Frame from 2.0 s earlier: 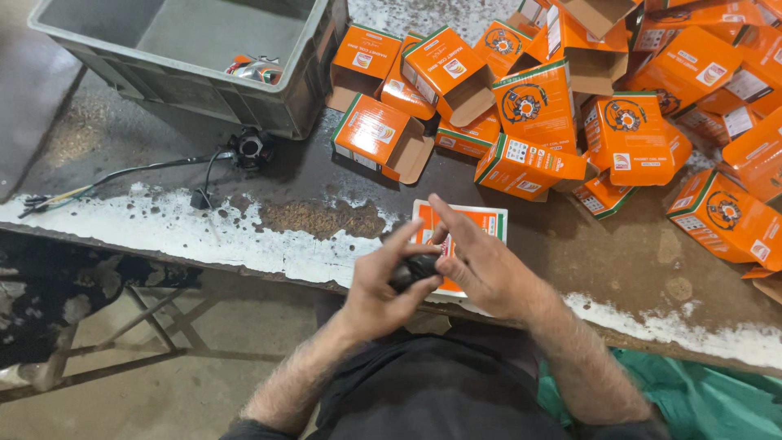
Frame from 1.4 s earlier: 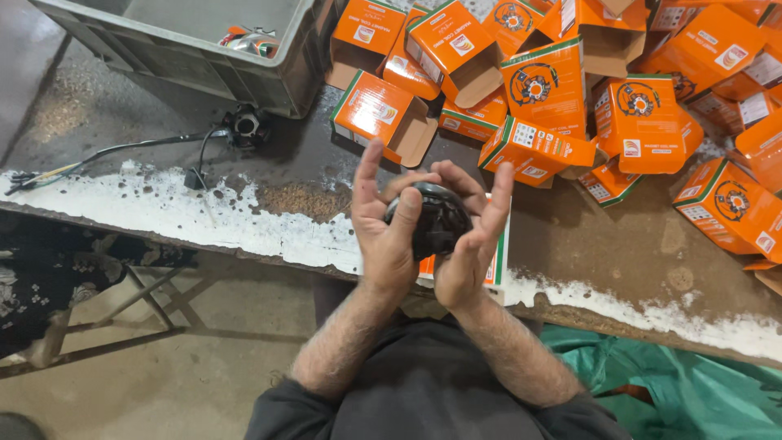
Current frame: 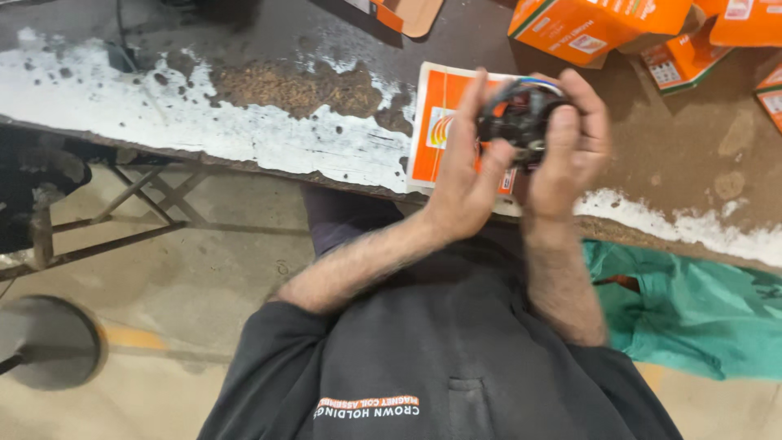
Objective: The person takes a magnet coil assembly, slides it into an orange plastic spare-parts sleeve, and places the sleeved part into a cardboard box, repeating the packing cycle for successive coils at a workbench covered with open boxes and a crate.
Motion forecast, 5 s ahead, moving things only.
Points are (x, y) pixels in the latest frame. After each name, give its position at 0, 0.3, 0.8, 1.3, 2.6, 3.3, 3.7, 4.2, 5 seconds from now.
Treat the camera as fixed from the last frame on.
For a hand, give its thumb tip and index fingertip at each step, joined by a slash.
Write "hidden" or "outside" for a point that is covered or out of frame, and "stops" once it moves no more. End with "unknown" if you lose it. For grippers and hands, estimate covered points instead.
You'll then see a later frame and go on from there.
black magnet coil assembly with cable: (523, 120) (566, 148) (537, 147) (538, 143) (512, 140) (478, 149) (514, 125) (556, 176) (501, 176)
orange plastic spare-parts sleeve: (455, 128) (455, 128) (456, 104) (418, 101) (438, 122) (429, 145) (449, 120) (484, 179) (449, 189)
left hand: (501, 147)/(479, 79) (496, 222)/(509, 169) (454, 163)/(444, 151) (400, 130)/(407, 135) (493, 157)/(478, 151) (496, 80)/(492, 79) (488, 202)/(488, 169) (476, 193)/(479, 147) (446, 154)/(451, 157)
right hand: (571, 115)/(572, 86) (595, 134)/(596, 115) (562, 140)/(567, 119) (567, 139)/(570, 118) (509, 117)/(530, 60) (491, 119)/(540, 25) (486, 125)/(529, 65) (540, 197)/(558, 142) (524, 195)/(525, 187)

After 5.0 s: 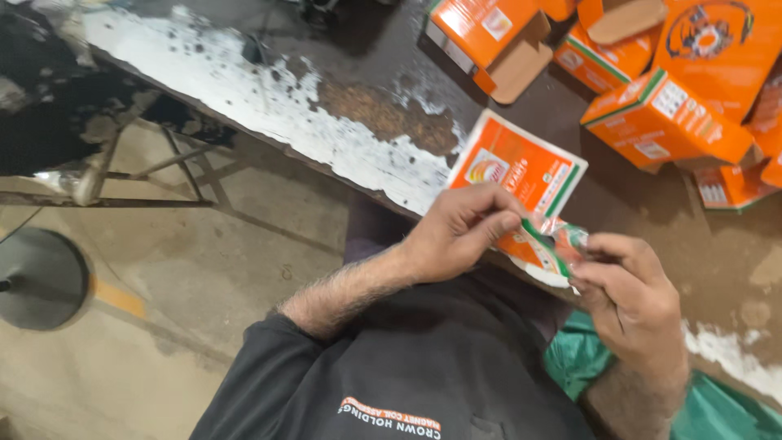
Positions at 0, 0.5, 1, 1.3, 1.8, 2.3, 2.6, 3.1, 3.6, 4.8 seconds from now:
black magnet coil assembly with cable: (328, 7) (328, 7) (328, 7) (361, 77) (392, 112) (384, 147) (402, 182) (449, 189) (441, 184) (417, 130)
right hand: (571, 268)/(576, 261) (592, 253)/(611, 239) (587, 253)/(607, 238) (578, 234)/(597, 211) (421, 183)/(424, 160) (421, 147)/(406, 150) (466, 206)/(468, 169) (467, 208)/(488, 208) (456, 208)/(463, 207) (407, 269)/(399, 223)

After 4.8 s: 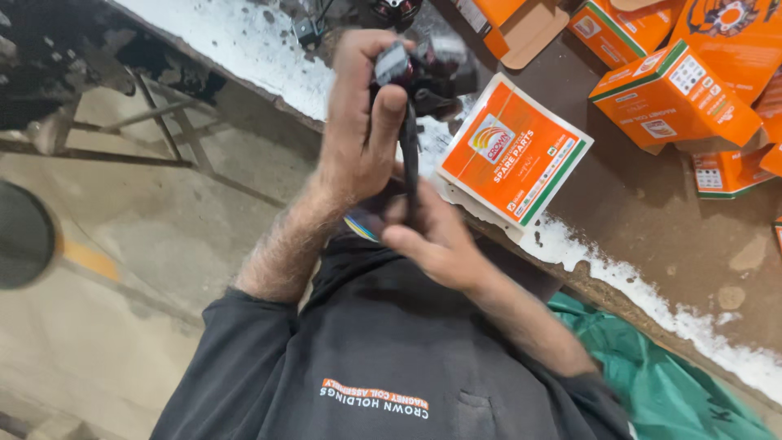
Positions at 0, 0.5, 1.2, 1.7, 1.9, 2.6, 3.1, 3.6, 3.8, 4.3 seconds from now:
black magnet coil assembly with cable: (425, 76) (435, 183) (489, 156) (468, 184) (470, 171) (532, 161) (560, 153) (573, 193) (577, 197) (583, 197)
orange plastic spare-parts sleeve: (514, 152) (514, 152) (514, 152) (514, 152) (514, 152) (514, 152) (514, 152) (514, 152) (520, 148) (492, 128)
left hand: (396, 100)/(394, 61) (417, 138)/(444, 149) (492, 206)/(491, 128) (494, 202)/(512, 112) (504, 192)/(508, 73) (560, 150)/(587, 83) (551, 188)/(538, 110) (523, 229)/(540, 199) (522, 202)/(527, 189) (466, 135)/(473, 146)
right hand: (401, 233)/(395, 185) (483, 153)/(491, 148) (522, 184)/(529, 146) (528, 172)/(547, 104) (548, 158)/(534, 88) (550, 190)/(625, 117) (596, 179)/(625, 148) (595, 204)/(619, 186) (601, 203)/(626, 187) (605, 202)/(632, 185)

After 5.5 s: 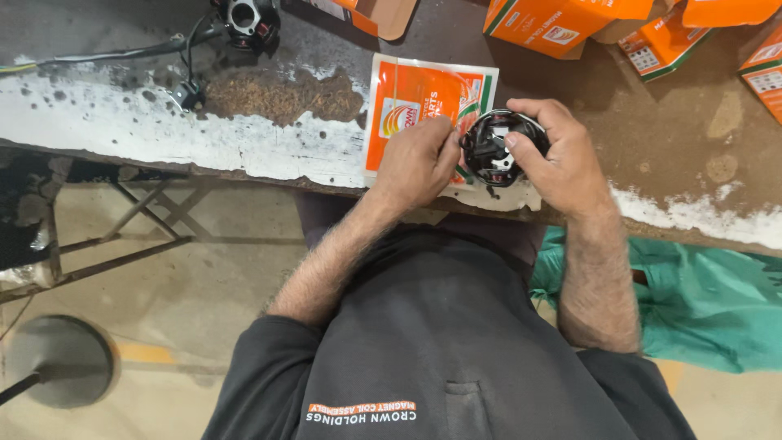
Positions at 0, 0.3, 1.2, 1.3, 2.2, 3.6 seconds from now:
black magnet coil assembly with cable: (502, 148) (511, 143) (501, 137) (496, 142) (456, 116) (526, 171)
orange plastic spare-parts sleeve: (428, 116) (430, 114) (430, 112) (428, 111) (426, 136) (439, 190)
left hand: (457, 135)/(446, 143) (460, 136)/(446, 141) (455, 135)/(441, 138) (461, 139)/(448, 139) (457, 68)/(460, 67) (454, 153)/(451, 138)
right hand: (513, 140)/(515, 109) (516, 143)/(519, 107) (509, 129)/(513, 100) (502, 127)/(505, 95) (446, 98)/(511, 9) (512, 193)/(527, 149)

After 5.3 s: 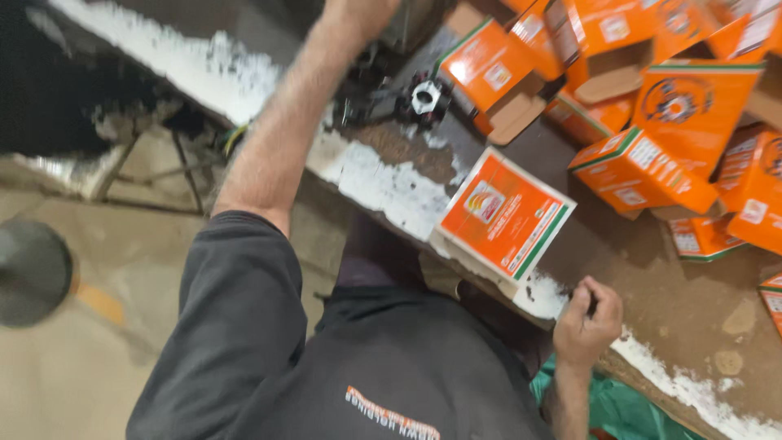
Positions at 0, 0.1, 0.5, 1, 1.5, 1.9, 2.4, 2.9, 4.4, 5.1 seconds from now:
black magnet coil assembly with cable: (424, 98) (424, 98) (420, 127) (431, 151) (399, 177) (404, 207) (446, 233) (448, 216) (459, 259) (492, 208)
right hand: (584, 291)/(586, 285) (588, 289)/(590, 282) (486, 229)/(496, 208) (434, 179)/(443, 176) (403, 234)/(398, 213) (442, 294)/(445, 250) (511, 224)/(526, 208) (472, 241)/(479, 236) (507, 229)/(514, 222) (517, 235)/(528, 205)

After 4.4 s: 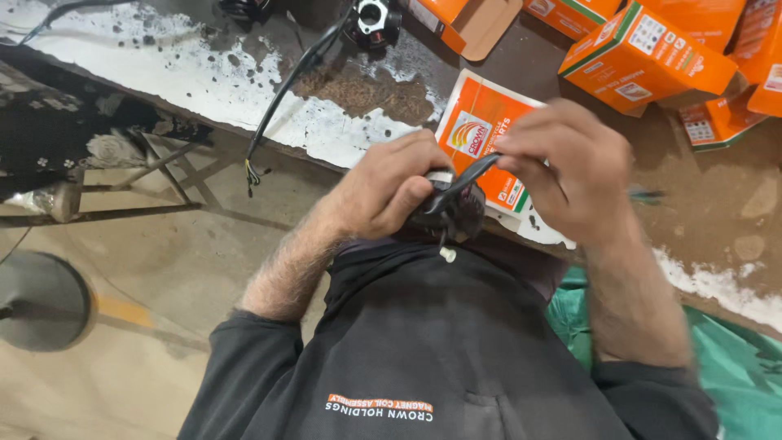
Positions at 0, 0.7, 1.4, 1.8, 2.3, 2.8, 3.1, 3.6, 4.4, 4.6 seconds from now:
black magnet coil assembly with cable: (447, 205) (479, 137) (470, 186) (493, 125) (507, 151) (506, 120) (531, 129) (593, 172) stops
orange plastic spare-parts sleeve: (489, 141) (489, 141) (489, 141) (489, 141) (489, 141) (489, 141) (489, 141) (489, 141) (505, 117) (460, 112)
left hand: (425, 182)/(440, 168) (474, 194)/(442, 107) (487, 202)/(483, 95) (497, 119)/(439, 30) (514, 136)/(527, 64) (472, 85)/(452, 37) (503, 123)/(490, 60) (513, 215)/(528, 178) (461, 150)/(453, 139) (425, 128)/(435, 127)
right hand: (495, 160)/(501, 151) (510, 162)/(516, 125) (514, 160)/(514, 86) (529, 165)/(575, 83) (515, 173)/(578, 81) (507, 147)/(565, 94) (531, 151)/(586, 111) (593, 170)/(635, 152) (588, 172)/(629, 154) (590, 172)/(629, 152)

